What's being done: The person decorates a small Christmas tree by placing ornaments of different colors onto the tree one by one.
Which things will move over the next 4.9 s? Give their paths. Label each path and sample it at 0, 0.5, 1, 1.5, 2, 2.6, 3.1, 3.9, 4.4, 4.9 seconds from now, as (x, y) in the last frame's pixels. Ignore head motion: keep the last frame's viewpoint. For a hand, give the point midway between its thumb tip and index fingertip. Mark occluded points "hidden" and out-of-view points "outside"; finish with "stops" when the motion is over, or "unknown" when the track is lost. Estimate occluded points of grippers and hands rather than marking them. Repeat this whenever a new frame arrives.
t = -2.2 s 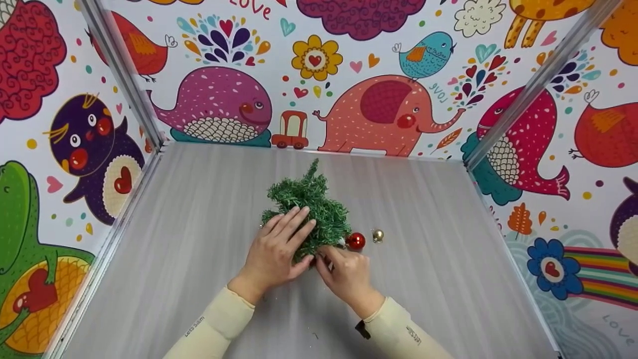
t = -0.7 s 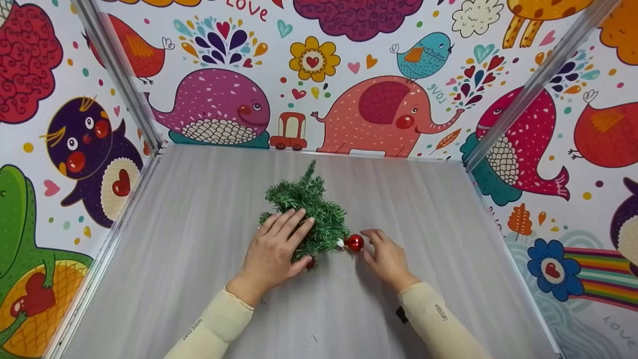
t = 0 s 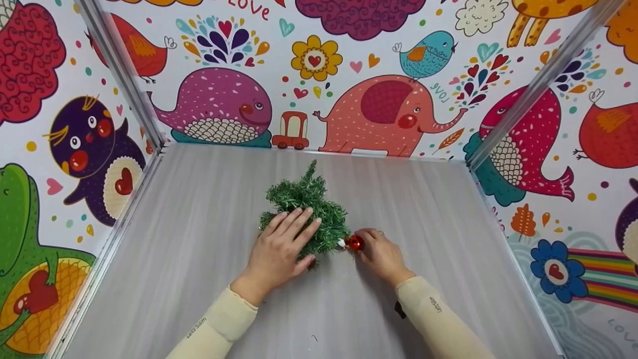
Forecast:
left hand: (317, 243) (313, 243) (308, 242) (301, 240) (295, 238) stops

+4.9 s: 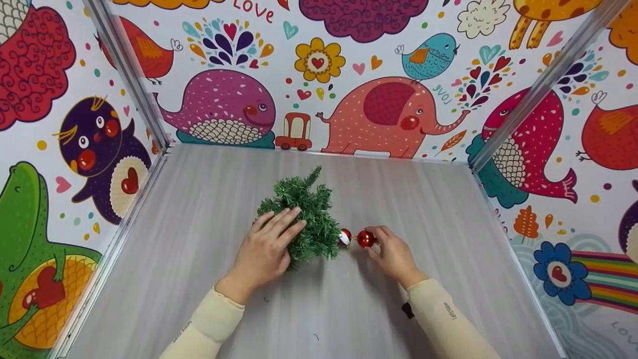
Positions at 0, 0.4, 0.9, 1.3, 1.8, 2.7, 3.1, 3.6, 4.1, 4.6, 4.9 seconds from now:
shiny red ball ornament: (365, 238) (368, 238) (362, 242) (356, 247) (348, 251) (329, 253) (327, 254) (328, 256) (322, 268) (316, 269) (299, 275)
right hand: (366, 244) (368, 243) (362, 248) (356, 253) (349, 256) (330, 257) (329, 258) (330, 260) (324, 271) stops

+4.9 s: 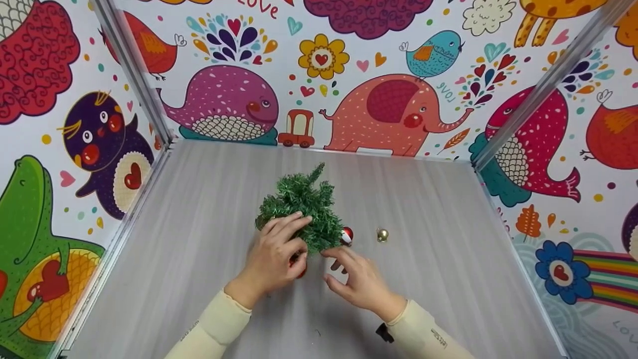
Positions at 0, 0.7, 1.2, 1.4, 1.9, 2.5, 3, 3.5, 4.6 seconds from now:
shiny red ball ornament: (302, 271) (304, 269) (306, 265) (304, 266) (306, 263) (309, 261) (308, 259) stops
left hand: (303, 256) (305, 256) (300, 259) (299, 258) (301, 255) (302, 254) (299, 250) (299, 248) (310, 240)
right hand: (323, 270) (309, 261) (316, 261) (317, 261) (318, 260) (321, 258) (318, 250) (318, 253) (333, 247)

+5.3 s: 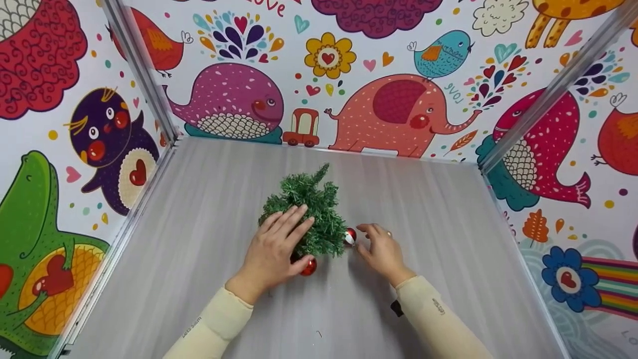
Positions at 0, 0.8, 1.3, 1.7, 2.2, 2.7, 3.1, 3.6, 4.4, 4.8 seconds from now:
left hand: (312, 242) (312, 242) (312, 241) (309, 241) (301, 239) (295, 238) (301, 238) (293, 232) stops

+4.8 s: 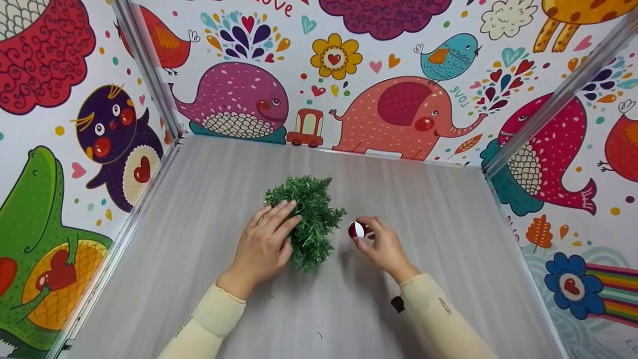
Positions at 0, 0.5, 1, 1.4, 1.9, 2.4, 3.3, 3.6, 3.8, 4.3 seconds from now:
red and white striped ball ornament: (357, 230) (356, 233) (339, 238) (334, 242) (333, 244) (330, 261) (323, 273) (326, 270) (328, 267) (330, 257)
left hand: (292, 231) (301, 233) (312, 243) (316, 250) (312, 253) (309, 254) (311, 251) (310, 250) (310, 248) (310, 240)
right hand: (355, 235) (354, 238) (339, 242) (335, 246) (335, 248) (331, 264) (318, 259) (326, 252) (326, 249) (326, 241)

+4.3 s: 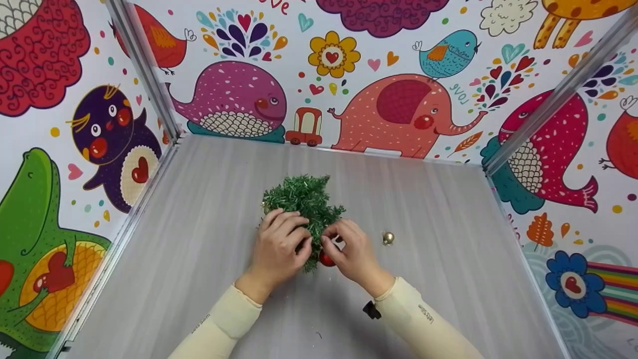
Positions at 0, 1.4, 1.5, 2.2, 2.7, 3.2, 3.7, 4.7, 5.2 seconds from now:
right hand: (324, 242) (324, 246) (323, 246) (324, 245) (334, 239) (380, 237) (395, 238) (387, 241) (387, 241)

